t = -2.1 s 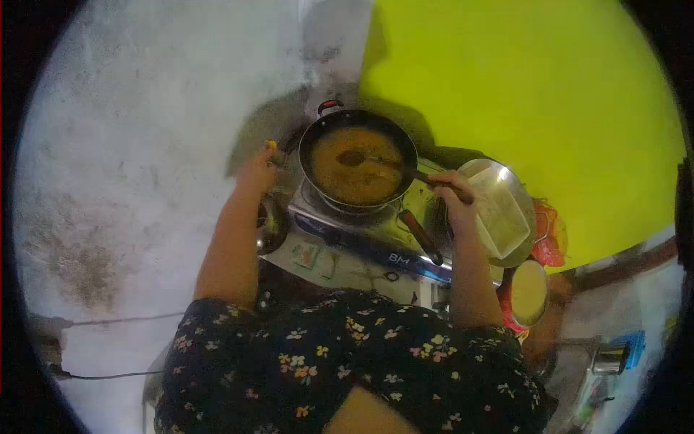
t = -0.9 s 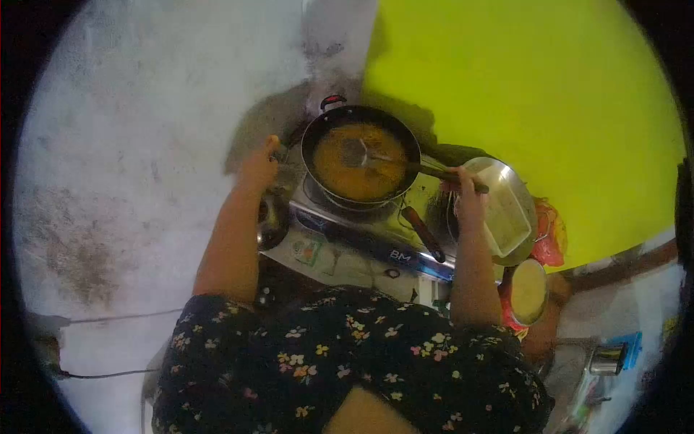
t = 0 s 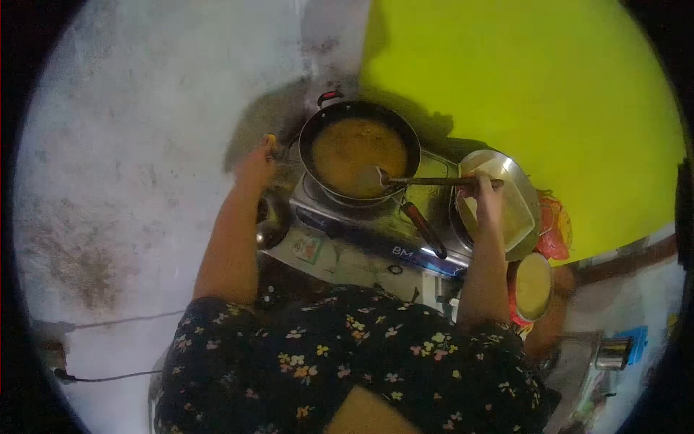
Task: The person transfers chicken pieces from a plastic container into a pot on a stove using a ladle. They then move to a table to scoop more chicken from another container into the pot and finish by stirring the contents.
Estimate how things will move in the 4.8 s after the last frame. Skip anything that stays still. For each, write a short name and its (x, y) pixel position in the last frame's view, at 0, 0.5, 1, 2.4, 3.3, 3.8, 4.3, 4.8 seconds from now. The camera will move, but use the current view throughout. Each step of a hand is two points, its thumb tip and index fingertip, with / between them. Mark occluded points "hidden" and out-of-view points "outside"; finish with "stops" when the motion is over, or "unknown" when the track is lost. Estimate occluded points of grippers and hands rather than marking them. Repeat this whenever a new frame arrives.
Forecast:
metal ladle with wooden handle: (427, 181) (421, 179) (422, 176) (433, 200) (343, 124) (296, 121) (238, 171) (253, 172)
left hand: (270, 161)/(270, 141) (268, 162)/(268, 142) (273, 161)/(271, 142) (270, 167)/(268, 140) (232, 186)/(224, 162) (210, 197)/(200, 176) (180, 224)/(169, 208) (177, 230)/(163, 215)
right hand: (480, 171)/(472, 172) (472, 157)/(460, 168) (478, 157)/(464, 167) (499, 200)/(479, 206) (404, 99)/(391, 115) (339, 83)/(344, 96) (261, 133)/(259, 146) (296, 135)/(291, 147)

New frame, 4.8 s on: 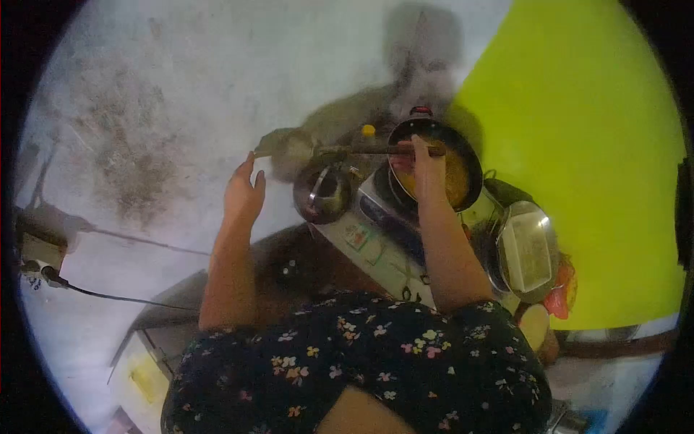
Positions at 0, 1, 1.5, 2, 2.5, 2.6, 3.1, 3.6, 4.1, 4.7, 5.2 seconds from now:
metal ladle with wooden handle: (364, 150) (367, 180) (342, 196) (338, 201) (386, 182) (402, 179) (475, 188) (491, 191) (467, 198) (464, 187) (450, 166)
left hand: (261, 173)/(249, 153) (268, 209)/(257, 192) (256, 240)/(242, 223) (254, 249)/(240, 233) (287, 213)/(275, 193) (300, 203)/(288, 181) (375, 174)/(373, 150) (376, 144)/(376, 120) (371, 144)/(377, 128) (370, 141)/(371, 128) (366, 137)/(371, 127)
right hand: (416, 135)/(404, 143) (423, 160)/(409, 170) (395, 168)/(380, 180) (390, 171)/(377, 184) (445, 166)/(430, 173) (459, 168)/(445, 175) (521, 201)/(503, 202) (491, 206)/(497, 202) (477, 207)/(475, 209) (471, 205)/(471, 202) (452, 193)/(455, 184)

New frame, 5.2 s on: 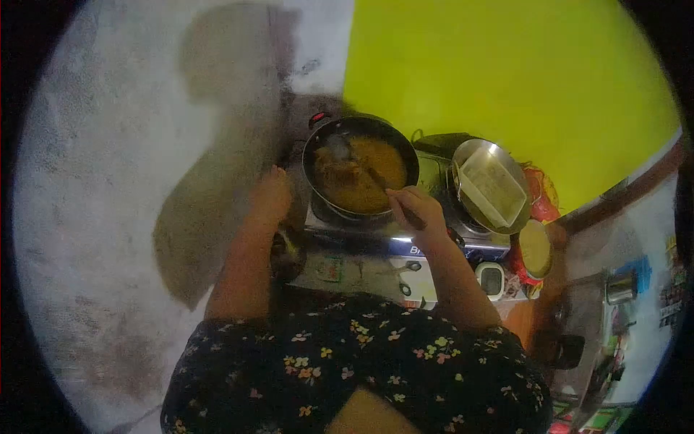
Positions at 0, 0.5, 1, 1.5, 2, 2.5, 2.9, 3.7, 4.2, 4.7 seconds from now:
metal ladle with wooden handle: (376, 178) (363, 191) (388, 180) (408, 166) (399, 166) (393, 176) (378, 192) (417, 165) (419, 190) (392, 190)
right hand: (393, 204)/(392, 194) (383, 214)/(382, 207) (402, 201)/(402, 194) (418, 183)/(418, 177) (420, 179)/(416, 176) (419, 200)/(415, 189) (402, 207)/(399, 200) (426, 179)/(427, 173) (437, 171)/(430, 179) (429, 176)/(415, 183)

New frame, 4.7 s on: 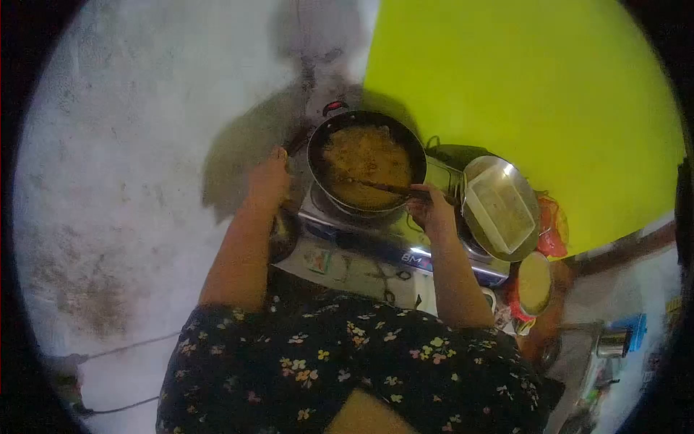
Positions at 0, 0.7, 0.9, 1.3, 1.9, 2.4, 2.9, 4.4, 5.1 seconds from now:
metal ladle with wooden handle: (390, 189) (421, 172) (411, 182) (420, 171) (435, 188) (424, 191) (425, 190) (423, 177) (399, 175)
left hand: (284, 176)/(279, 151) (281, 174)/(278, 149) (282, 175)/(278, 150) (281, 173)/(278, 146) (284, 174)/(279, 148) (284, 174)/(280, 150) (282, 175)/(277, 149) (281, 155)/(276, 156) (278, 163)/(276, 163)
right hand: (431, 181)/(415, 186) (471, 176)/(449, 179) (450, 176)/(432, 183) (452, 177)/(443, 173) (473, 184)/(464, 184) (466, 176)/(455, 183) (468, 175)/(456, 181) (433, 177)/(429, 180) (418, 191)/(418, 189)

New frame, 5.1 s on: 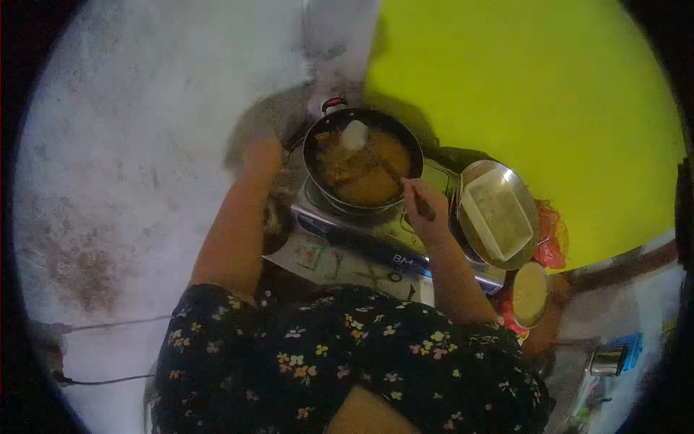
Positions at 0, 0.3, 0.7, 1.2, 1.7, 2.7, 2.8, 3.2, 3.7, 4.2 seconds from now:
metal ladle with wooden handle: (388, 170) (408, 165) (414, 186) (407, 183) (401, 184) (405, 184) (409, 185) (420, 169) (406, 166) (402, 171)
right hand: (407, 188)/(407, 185) (417, 188)/(416, 182) (426, 186)/(419, 187) (431, 183)/(423, 185) (418, 191)/(417, 187) (421, 195)/(422, 194) (420, 197)/(422, 197) (429, 189)/(429, 183) (427, 186)/(425, 178) (425, 187)/(422, 181)

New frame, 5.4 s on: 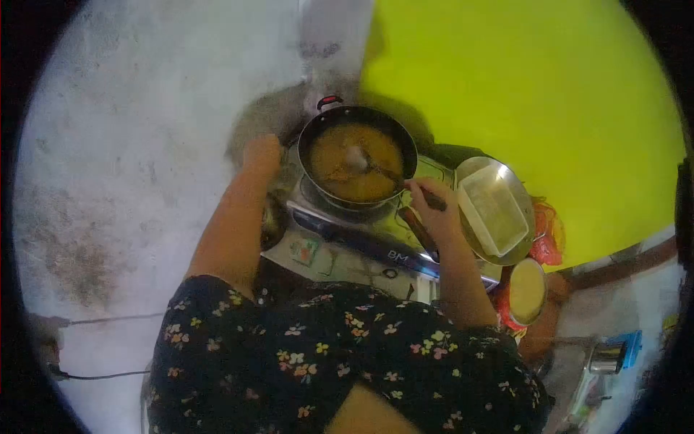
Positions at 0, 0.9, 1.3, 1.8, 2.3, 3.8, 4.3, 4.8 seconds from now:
metal ladle with wooden handle: (394, 177) (383, 173) (358, 180) (390, 174) (415, 154) (413, 165) (413, 163) (414, 177)
left hand: (272, 149)/(269, 148) (271, 150)/(269, 151) (272, 151)/(270, 150) (273, 146)/(271, 147) (271, 149)/(271, 148) (268, 149)/(268, 148) (265, 150)/(264, 148) (256, 150)/(255, 149)
right hand: (413, 187)/(409, 184) (407, 189)/(401, 184) (374, 198)/(372, 191) (404, 192)/(404, 181) (422, 171)/(421, 165) (445, 170)/(434, 171) (427, 174)/(426, 172) (431, 173)/(424, 176)

